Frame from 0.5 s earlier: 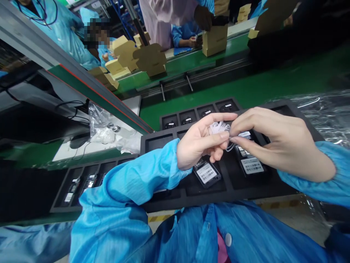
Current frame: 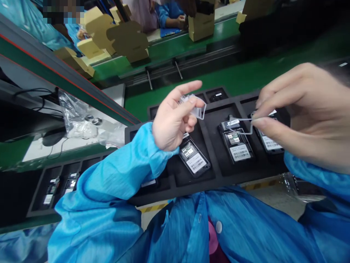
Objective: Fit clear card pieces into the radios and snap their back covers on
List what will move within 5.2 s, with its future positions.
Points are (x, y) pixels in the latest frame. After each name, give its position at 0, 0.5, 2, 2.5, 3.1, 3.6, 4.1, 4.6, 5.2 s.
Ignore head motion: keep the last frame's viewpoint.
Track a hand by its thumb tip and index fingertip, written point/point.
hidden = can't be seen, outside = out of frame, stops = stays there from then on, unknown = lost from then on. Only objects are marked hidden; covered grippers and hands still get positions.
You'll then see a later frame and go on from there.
bunch of clear plastic frames: (194, 106) (204, 113) (216, 126) (203, 130) (194, 142) (170, 137) (149, 140) (176, 157) (180, 153)
clear plastic frame: (241, 126) (235, 138) (234, 137) hidden hidden hidden hidden hidden hidden
clear plastic frame: hidden hidden hidden hidden (204, 142) (189, 158) (189, 166) (186, 151) (186, 150)
left hand: (204, 96)/(199, 84) (223, 147)/(227, 145) (229, 159)/(230, 137) (212, 149)/(217, 108) (204, 153)/(210, 118) (179, 134)/(184, 120) (169, 158)/(176, 157) (182, 182)/(189, 165) (189, 186)/(188, 160)
right hand: (254, 116)/(259, 119) (242, 134)/(245, 135) (247, 146)/(240, 133) (224, 137)/(227, 130) (215, 141)/(217, 141) (206, 150)/(210, 155) (197, 155)/(200, 156) (190, 143)/(193, 143) (191, 142)/(194, 142)

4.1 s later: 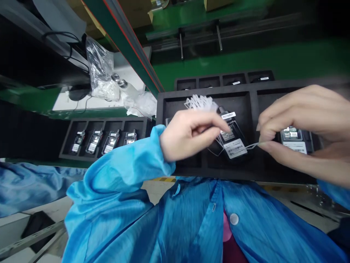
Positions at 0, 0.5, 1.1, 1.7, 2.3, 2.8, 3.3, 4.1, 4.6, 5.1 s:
bunch of clear plastic frames: (200, 105) (214, 136) (217, 133) (212, 130) (188, 109) (155, 123) (126, 136) (155, 137) (158, 137) (155, 131)
clear plastic frame: (252, 146) (231, 131) (230, 130) (230, 131) (224, 131) hidden hidden hidden hidden hidden
clear plastic frame: (215, 148) (215, 148) (215, 148) (215, 148) (215, 148) (213, 148) (167, 141) (168, 138) stops
left hand: (225, 132)/(228, 134) (219, 162)/(228, 147) (226, 168)/(225, 143) (224, 163)/(223, 137) (202, 134)/(221, 120) (118, 109)/(125, 93) (146, 179)/(161, 153) (168, 175)/(171, 143) (172, 175)/(171, 142) (175, 167)/(170, 133)
right hand: (261, 136)/(264, 139) (236, 123)/(239, 125) (236, 123)/(239, 124) (253, 142)/(239, 138) (232, 145)/(238, 139) (223, 145)/(234, 145) (173, 139)/(184, 138) (185, 140)/(183, 137) (192, 147)/(186, 138) (189, 146)/(187, 136)

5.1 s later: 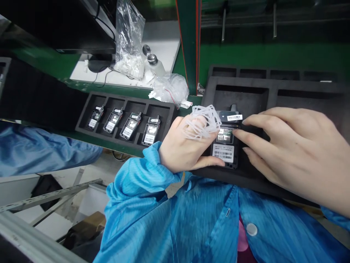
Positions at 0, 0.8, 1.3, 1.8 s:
bunch of clear plastic frames: (201, 122) (198, 116) (200, 125) (197, 129)
left hand: (224, 170)/(219, 129) (222, 156)/(216, 128) (223, 162)/(216, 132) (222, 166)/(215, 135)
right hand: (248, 149)/(243, 136) (253, 147)/(239, 133) (250, 141)/(238, 130) (250, 139)/(228, 130)

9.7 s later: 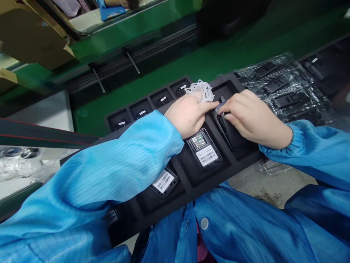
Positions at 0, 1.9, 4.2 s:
bunch of clear plastic frames: (200, 91) (173, 108) (117, 136)
black radio back cover: hidden (227, 154) (196, 166)
left hand: (200, 113)/(217, 104) (185, 131)/(195, 121) (146, 159)/(146, 150)
right hand: (225, 117)/(218, 114) (244, 144)/(244, 111) (138, 196)/(137, 167)

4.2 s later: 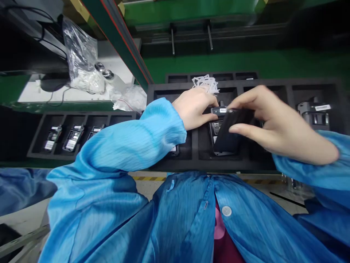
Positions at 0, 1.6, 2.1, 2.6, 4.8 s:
bunch of clear plastic frames: (205, 84) hidden (136, 93) (136, 92) (123, 33)
black radio back cover: (312, 128) (312, 128) (312, 128) hidden (334, 48)
black radio back cover: (317, 121) (317, 121) (317, 121) hidden (310, 41)
black radio back cover: (231, 131) (225, 137) (225, 137) hidden (235, 55)
black radio back cover: hidden hidden hidden (164, 136) (171, 57)
black foam tray: (250, 126) (250, 126) (250, 126) (250, 126) (261, 50)
black radio body: (168, 134) (168, 134) (168, 134) (168, 134) (173, 53)
black radio body: (223, 131) (223, 131) (223, 131) hidden (235, 51)
black radio body: (316, 117) (316, 117) (316, 117) hidden (302, 42)
black radio body: (311, 124) (311, 124) (311, 124) hidden (334, 44)
left hand: (215, 116)/(215, 110) (148, 124)/(155, 108) (160, 120)/(159, 110) (161, 115)/(163, 111) (152, 65)/(138, 71)

